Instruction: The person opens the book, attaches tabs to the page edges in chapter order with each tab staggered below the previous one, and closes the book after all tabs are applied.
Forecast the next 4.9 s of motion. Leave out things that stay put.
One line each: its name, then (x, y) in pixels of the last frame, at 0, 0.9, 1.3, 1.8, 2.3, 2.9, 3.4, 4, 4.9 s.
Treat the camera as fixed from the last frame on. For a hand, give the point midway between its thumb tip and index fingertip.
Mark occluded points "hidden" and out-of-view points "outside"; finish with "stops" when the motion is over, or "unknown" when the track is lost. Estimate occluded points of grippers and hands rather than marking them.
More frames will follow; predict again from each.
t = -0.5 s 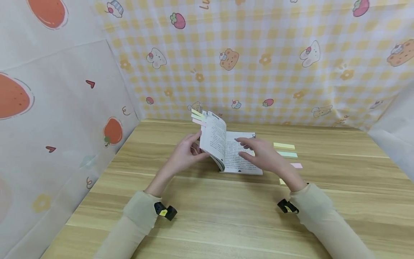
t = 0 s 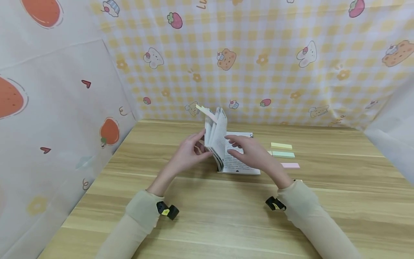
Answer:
illustrated paperback book with tabs: (229, 149) (230, 147) (231, 148) (232, 148) (233, 147) (234, 145) (236, 146) (237, 147) (237, 150)
left hand: (207, 141) (219, 142) (222, 145) (225, 146) (228, 151) (231, 158) (222, 153) (218, 158) (218, 172)
right hand: (224, 144) (220, 144) (222, 142) (225, 139) (229, 137) (238, 139) (244, 143) (250, 150) (253, 162)

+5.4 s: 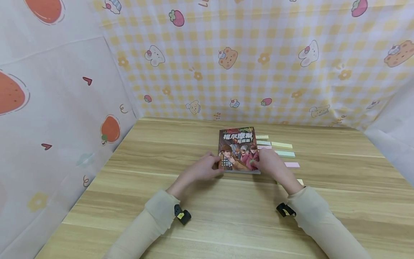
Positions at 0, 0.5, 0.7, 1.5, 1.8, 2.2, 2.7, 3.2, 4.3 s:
illustrated paperback book with tabs: (238, 150) (238, 151) (238, 151) (238, 151) (239, 149) (238, 149) (239, 146) (240, 144) (240, 142)
left hand: (222, 168) (221, 165) (221, 165) (222, 170) (221, 168) (221, 167) (222, 163) (223, 161) (223, 153)
right hand: (255, 164) (252, 168) (253, 167) (252, 169) (252, 168) (252, 166) (251, 164) (253, 161) (254, 149)

